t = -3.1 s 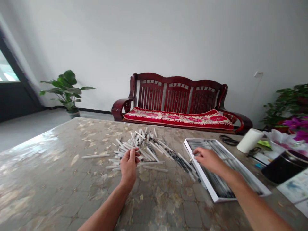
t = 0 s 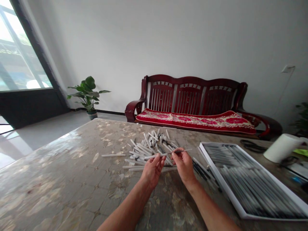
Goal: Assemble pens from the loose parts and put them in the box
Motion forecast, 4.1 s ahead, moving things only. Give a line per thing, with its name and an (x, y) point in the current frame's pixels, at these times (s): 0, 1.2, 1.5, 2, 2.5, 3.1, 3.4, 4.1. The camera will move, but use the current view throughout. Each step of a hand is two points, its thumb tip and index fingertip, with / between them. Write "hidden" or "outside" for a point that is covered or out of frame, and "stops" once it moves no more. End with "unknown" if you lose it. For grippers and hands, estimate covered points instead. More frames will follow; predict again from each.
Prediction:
translucent white pen barrel: (156, 156) (155, 154) (156, 154) (158, 154) (159, 153) (162, 154) (163, 155) (169, 150)
thin pen refill with tip: (179, 151) (167, 152) (168, 152) hidden hidden hidden hidden hidden
left hand: (160, 155)/(160, 156) (156, 152)/(155, 153) (159, 152)/(158, 153) (162, 152)/(159, 153) (163, 152)/(160, 152) (164, 152)/(162, 153) (166, 153)/(163, 154) (174, 148)/(170, 150)
right hand: (172, 153)/(173, 153) (170, 154)/(167, 151) (169, 153)/(170, 152) (170, 154)/(170, 153) (170, 153)/(169, 156) (171, 151)/(170, 161) (173, 150)/(171, 162) (178, 148)/(177, 158)

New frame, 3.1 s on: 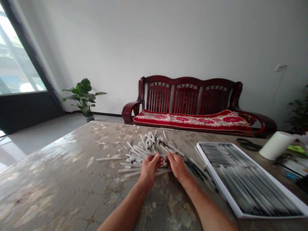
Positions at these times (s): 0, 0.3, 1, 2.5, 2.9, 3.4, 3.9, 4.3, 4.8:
translucent white pen barrel: (158, 156) (159, 156) (165, 151) (166, 151) (148, 145) (139, 146) (147, 146) (155, 147) (159, 148)
translucent pen cap: hidden hidden hidden hidden hidden (154, 144) (162, 144) (170, 147) (171, 150)
left hand: (160, 153)/(159, 155) (162, 155)/(160, 155) (170, 149)/(166, 151) (167, 148)/(170, 157) (153, 142)/(153, 147) (142, 140)/(141, 143) (148, 142)/(147, 145) (156, 145)/(154, 148) (162, 148)/(160, 149)
right hand: (168, 152)/(167, 162) (169, 152)/(168, 163) (175, 149)/(174, 159) (176, 147)/(180, 157) (167, 153)/(167, 154) (154, 146)/(154, 146) (159, 145)/(160, 142) (168, 147)/(171, 145) (170, 151)/(172, 150)

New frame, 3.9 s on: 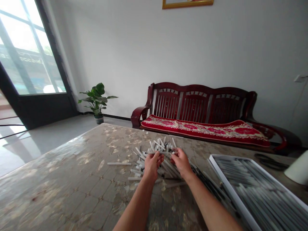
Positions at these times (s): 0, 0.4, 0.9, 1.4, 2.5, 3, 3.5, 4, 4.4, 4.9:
translucent white pen barrel: (158, 153) (167, 156) (171, 158) (175, 158) (258, 175) hidden hidden hidden hidden hidden
translucent pen cap: (173, 153) (183, 157) (183, 161) (185, 161) hidden hidden hidden hidden hidden hidden
translucent white pen barrel: hidden hidden hidden hidden hidden (188, 182) (181, 177) (166, 156) (159, 157) (160, 158)
left hand: (160, 150)/(158, 152) (168, 154)/(165, 157) (175, 158)/(172, 158) (176, 158)/(174, 158) (177, 164)/(177, 163) (188, 187)/(189, 189) (179, 177)/(182, 178) (169, 158)/(171, 156) (159, 152)/(159, 156) (159, 154)/(160, 156)
right hand: (170, 154)/(171, 151) (181, 157)/(183, 155) (184, 161)/(184, 161) (186, 163)/(185, 162) (253, 184)/(263, 189) (212, 175)/(212, 174) (198, 175)/(197, 174) (179, 164)/(179, 166) unknown

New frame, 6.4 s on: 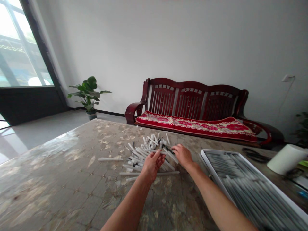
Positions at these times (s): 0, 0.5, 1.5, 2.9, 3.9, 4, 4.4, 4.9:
translucent white pen barrel: (157, 152) (157, 153) (161, 156) (164, 157) (167, 160) stops
thin pen refill with tip: (172, 150) (173, 149) (174, 156) hidden hidden hidden hidden hidden
left hand: (160, 150)/(159, 151) (160, 151)/(159, 153) (166, 154)/(165, 155) (170, 156)/(167, 157) (172, 157)/(170, 159) stops
right hand: (174, 150)/(171, 150) (175, 152)/(172, 152) (176, 156)/(176, 155) (178, 158)/(176, 159) (179, 157)/(177, 166) (180, 156)/(177, 167) (177, 157)/(176, 166) (177, 157)/(176, 165)

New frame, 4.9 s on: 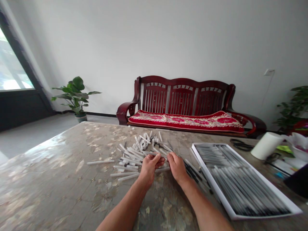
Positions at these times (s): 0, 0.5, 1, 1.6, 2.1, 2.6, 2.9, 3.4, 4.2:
translucent white pen barrel: (158, 155) (158, 155) (147, 147) (141, 151) (140, 150) (128, 149) (128, 148) (131, 148) (149, 150)
translucent pen cap: hidden hidden hidden hidden hidden hidden hidden (157, 143) (160, 152)
left hand: (162, 153)/(161, 156) (161, 153)/(163, 159) (150, 145)/(151, 147) (144, 145)/(144, 149) (142, 145)/(142, 147) (129, 145)/(130, 146) (129, 145)/(130, 146) (133, 145)/(135, 147) (149, 147)/(149, 150)
right hand: (168, 153)/(168, 161) (170, 149)/(172, 160) (176, 148)/(174, 150) (165, 147)/(161, 145) (162, 148)/(157, 148) (159, 142)/(156, 140) (161, 139)/(155, 136) (159, 146)/(156, 146) (162, 153)/(158, 152)

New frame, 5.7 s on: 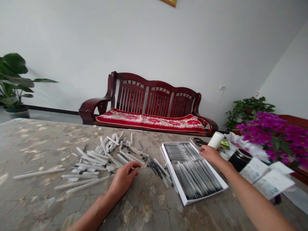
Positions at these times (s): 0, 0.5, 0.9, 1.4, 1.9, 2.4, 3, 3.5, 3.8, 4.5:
translucent white pen barrel: (198, 151) (185, 146) hidden hidden hidden hidden hidden hidden hidden hidden
translucent white pen barrel: hidden hidden hidden (125, 159) (110, 161) (116, 164) (117, 166) (120, 168) (117, 165) (119, 166)
thin pen refill: hidden hidden hidden hidden hidden (157, 165) (134, 169) (130, 170) hidden hidden
small black pen tip: hidden hidden hidden hidden hidden hidden hidden (133, 169) (138, 173) (143, 170)
left hand: (140, 169)/(141, 167) (140, 176)/(144, 177) (138, 176)/(143, 175) (127, 168)/(131, 164) (114, 159)/(119, 159) (122, 160)/(121, 163) (122, 161)/(120, 164) (127, 163)/(125, 167) (121, 162)/(120, 164) (123, 163)/(122, 165)
right hand: (201, 152)/(199, 152) (185, 147)/(184, 148) (148, 154)/(146, 153) (139, 163)/(138, 163) (156, 168)/(156, 167) (159, 167)/(159, 170) (138, 168)/(136, 169) (135, 170)/(132, 171) (140, 156)/(140, 152) (143, 172)/(142, 173)

